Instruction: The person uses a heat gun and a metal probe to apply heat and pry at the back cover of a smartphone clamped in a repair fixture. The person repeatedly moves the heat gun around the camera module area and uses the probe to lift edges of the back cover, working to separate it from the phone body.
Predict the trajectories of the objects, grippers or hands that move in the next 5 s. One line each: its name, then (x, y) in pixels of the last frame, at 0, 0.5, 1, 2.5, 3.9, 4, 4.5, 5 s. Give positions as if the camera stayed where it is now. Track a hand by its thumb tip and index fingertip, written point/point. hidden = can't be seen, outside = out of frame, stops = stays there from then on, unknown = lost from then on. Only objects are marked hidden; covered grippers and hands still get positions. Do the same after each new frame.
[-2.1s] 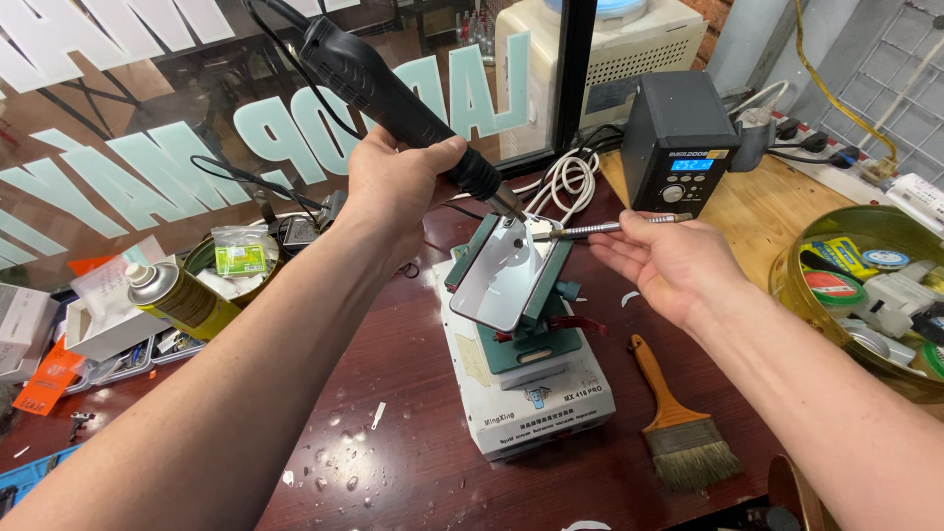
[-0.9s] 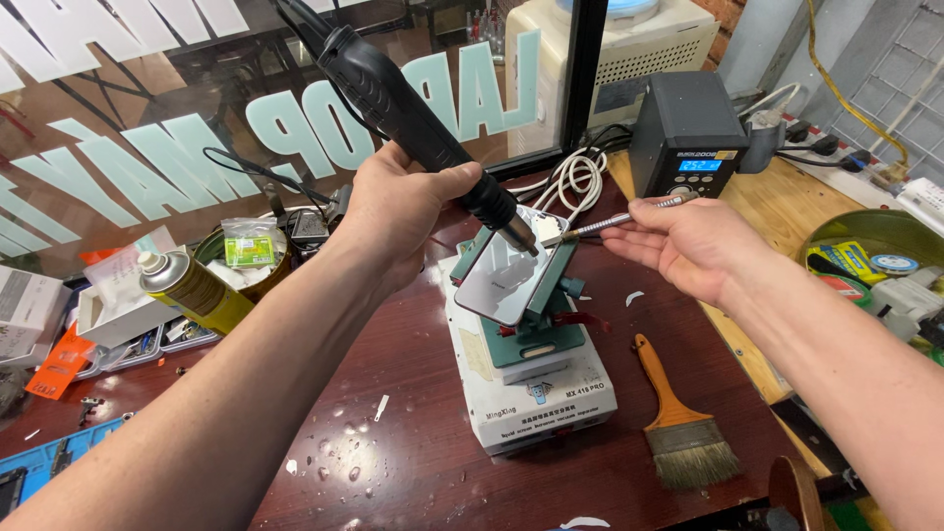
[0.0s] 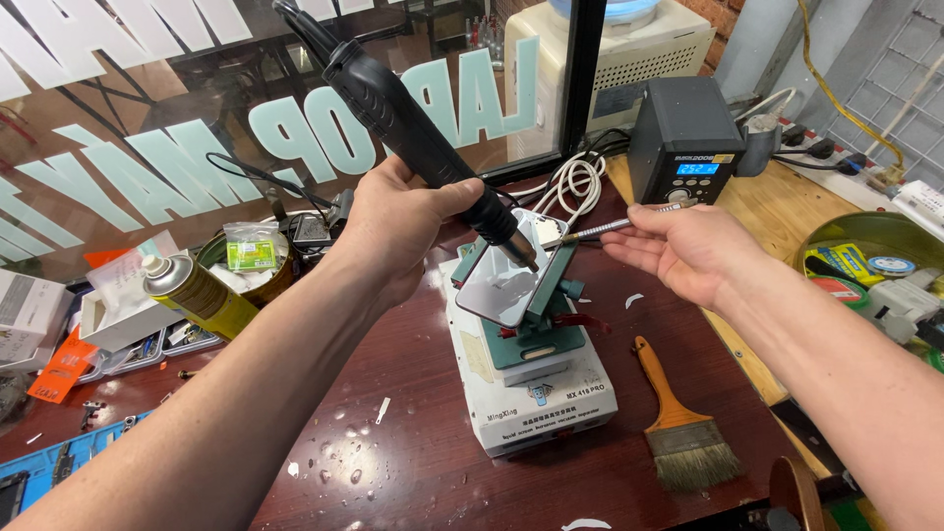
black heat gun: (419, 142) (416, 138) (417, 141) (306, 232) (302, 260) (301, 259) (287, 204) (364, 132)
metal pry probe: (617, 224) (633, 221) (625, 228) (556, 172) (718, 297) (717, 274) (640, 216) (612, 240)
left hand: (474, 185)/(459, 167) (467, 186)/(454, 173) (471, 185)/(454, 170) (346, 259)/(338, 255) (341, 283)/(333, 280) (337, 287)/(329, 283) (333, 232)/(328, 231) (419, 147)/(405, 149)
right hand: (636, 207)/(628, 212) (646, 205)/(642, 211) (643, 211)/(636, 216) (544, 212)/(558, 206) (682, 250)/(678, 267) (715, 224)/(698, 245) (700, 211)/(681, 209) (624, 249)/(635, 240)

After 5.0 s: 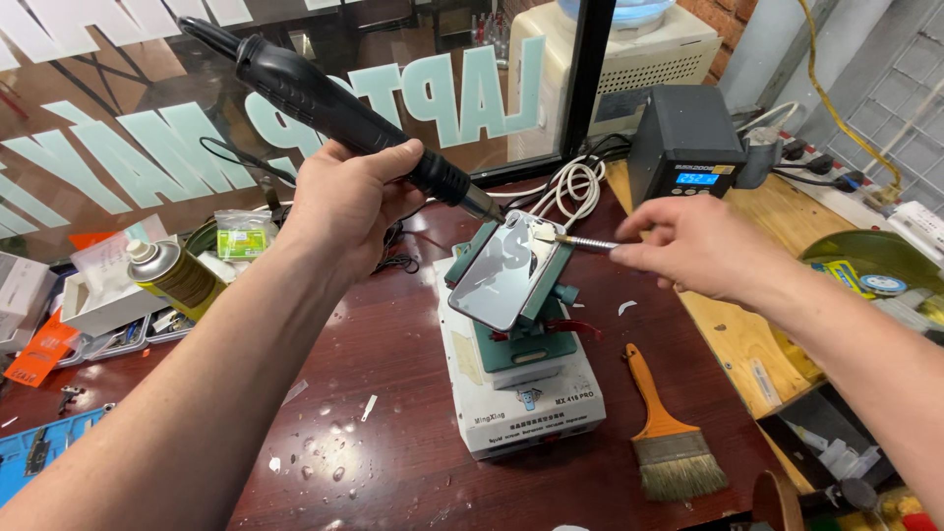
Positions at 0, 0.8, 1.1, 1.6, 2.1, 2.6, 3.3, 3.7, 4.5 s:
black heat gun: (358, 125) (368, 136) (388, 139) (392, 137) (384, 136) (389, 129) (377, 133) (380, 133) (394, 126)
metal pry probe: (608, 246) (597, 248) (607, 253) (599, 267) (584, 262) (578, 257) (601, 250) (593, 242) (596, 241)
left hand: (414, 144)/(400, 144) (418, 153)/(407, 155) (438, 158)/(426, 158) (445, 162)/(431, 156) (437, 158)/(424, 153) (442, 151)/(430, 148) (426, 148)/(415, 147) (432, 143)/(417, 143) (439, 143)/(426, 144)
right hand: (619, 256)/(631, 248) (607, 257)/(609, 248) (614, 261)/(624, 255) (601, 277)/(612, 270) (590, 272)/(594, 269) (584, 267)/(586, 266) (610, 262)/(612, 252) (601, 252)/(603, 245) (605, 253)/(607, 242)

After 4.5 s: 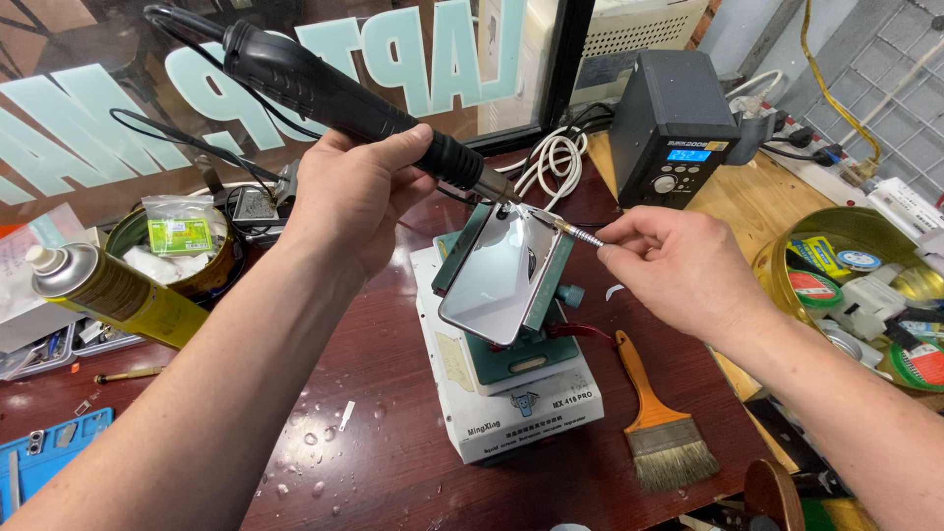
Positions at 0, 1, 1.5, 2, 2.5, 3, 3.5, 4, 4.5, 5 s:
black heat gun: (363, 114) (347, 110) (349, 111) (352, 109) (355, 107) (372, 107) (330, 91) (347, 102) stops
metal pry probe: (593, 240) (577, 243) (575, 250) (571, 248) (567, 246) (568, 240) (568, 244) (567, 244) (588, 220) (574, 240)
left hand: (418, 134)/(402, 134) (403, 125)/(391, 126) (407, 128)/(391, 126) (409, 129)/(394, 130) (413, 127)/(397, 126) (424, 131)/(409, 131) (389, 104)/(374, 100) (398, 114)/(384, 119) stops
right hand: (603, 255)/(603, 241) (584, 254)/(586, 247) (583, 261)/(585, 252) (575, 259)/(579, 253) (574, 258)/(578, 252) (576, 249)/(579, 245) (577, 245)/(569, 243) (573, 240)/(568, 246) (601, 227)/(593, 222) (582, 253)/(580, 244)

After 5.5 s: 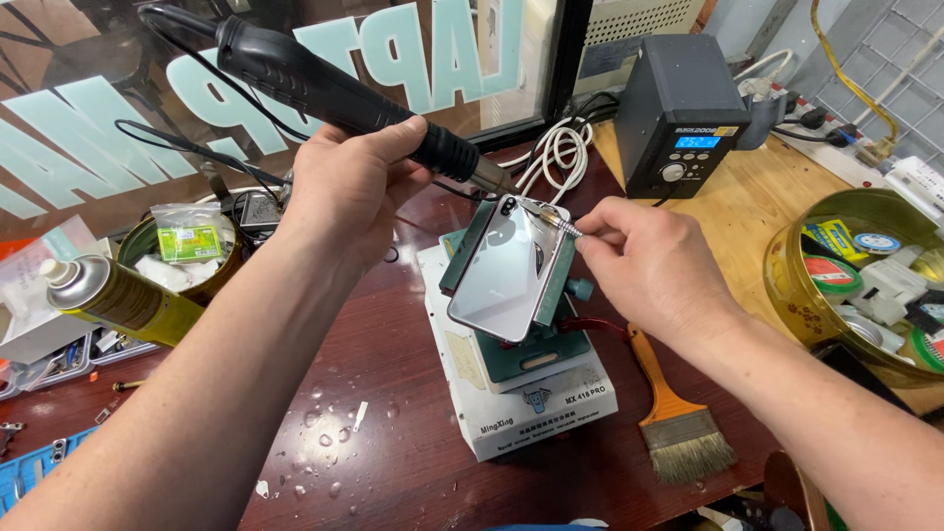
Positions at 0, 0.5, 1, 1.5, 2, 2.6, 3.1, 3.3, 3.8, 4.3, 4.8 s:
black heat gun: (354, 106) (278, 143) (342, 113) (362, 101) (361, 97) (371, 88) (370, 87) (370, 88) (359, 83) (367, 87) (373, 75)
metal pry probe: (575, 233) (606, 243) (595, 231) (589, 215) (588, 220) (590, 223) (590, 225) (588, 225) (597, 208) (586, 221) (586, 223)
left hand: (415, 119)/(399, 120) (329, 155)/(311, 162) (405, 139)/(387, 135) (425, 142)/(411, 132) (429, 139)/(416, 127) (436, 130)/(421, 119) (438, 131)/(420, 115) (438, 130)/(423, 119) (427, 121)/(409, 112) (432, 127)/(415, 116) (442, 123)/(426, 107)
right hand: (581, 240)/(584, 232) (617, 260)/(613, 240) (609, 240)/(611, 227) (600, 219)/(598, 210) (597, 225)/(599, 217) (599, 225)/(596, 220) (597, 227)/(595, 223) (596, 228)/(596, 226) (616, 218)/(622, 210) (593, 226)/(598, 220) (595, 225)/(603, 229)

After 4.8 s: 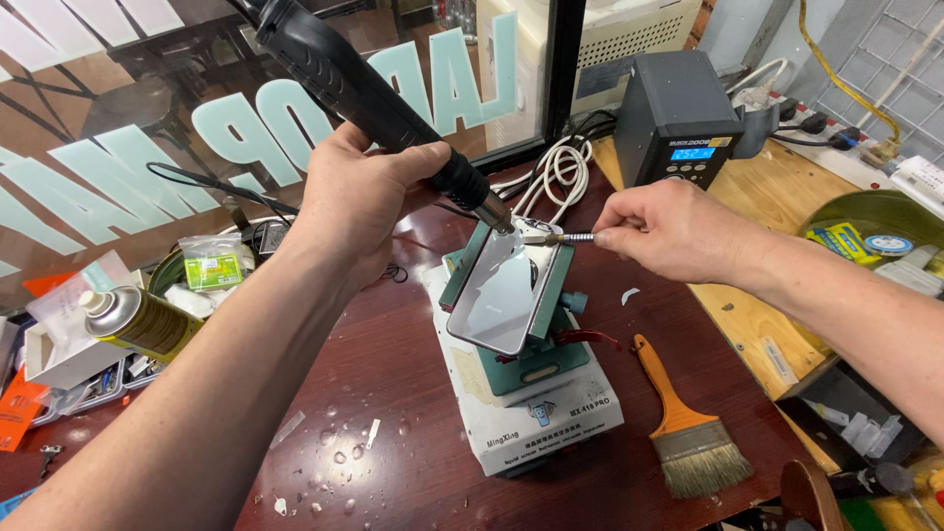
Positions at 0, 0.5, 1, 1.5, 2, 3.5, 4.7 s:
black heat gun: (376, 109) (384, 96) (352, 115) (385, 108) (369, 115) (386, 113) (366, 114)
left hand: (441, 150)/(426, 136) (449, 140)/(434, 125) (422, 161)/(405, 141) (450, 153)/(432, 134) (434, 161)/(417, 142) (451, 157)/(436, 143) (424, 153)/(411, 139)
right hand: (597, 239)/(606, 243) (600, 240)/(603, 244) (600, 240)/(602, 246) (601, 240)/(605, 249) (594, 241)/(602, 249) (596, 243)/(606, 250) (591, 258)/(609, 255)

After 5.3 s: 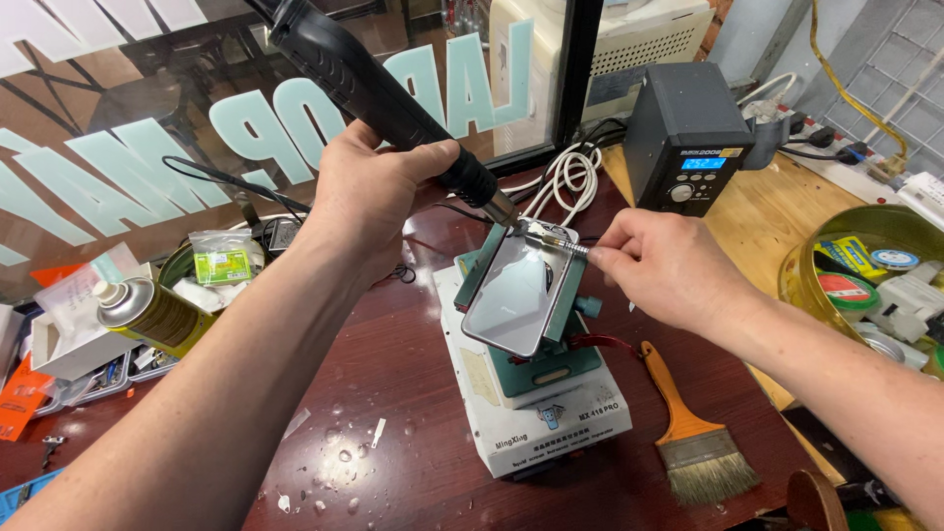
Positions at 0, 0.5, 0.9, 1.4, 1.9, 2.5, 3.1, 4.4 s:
black heat gun: (386, 109) (331, 131) (373, 124) (383, 124) (385, 125) (343, 85) (395, 102) (232, 186)
metal pry probe: (586, 252) (601, 248) (587, 244) (601, 241) (594, 239) (598, 240) (588, 240) (618, 238)
left hand: (449, 145)/(435, 131) (396, 155)/(383, 148) (432, 155)/(418, 144) (440, 158)/(427, 146) (447, 162)/(431, 151) (388, 100)/(376, 94) (455, 155)/(441, 134) (297, 219)/(287, 214)
right hand: (597, 258)/(608, 263) (608, 253)/(625, 252) (597, 248)/(611, 244) (609, 246)/(625, 247) (607, 240)/(614, 233) (609, 243)/(620, 243) (604, 241)/(611, 245) (628, 241)/(635, 246)

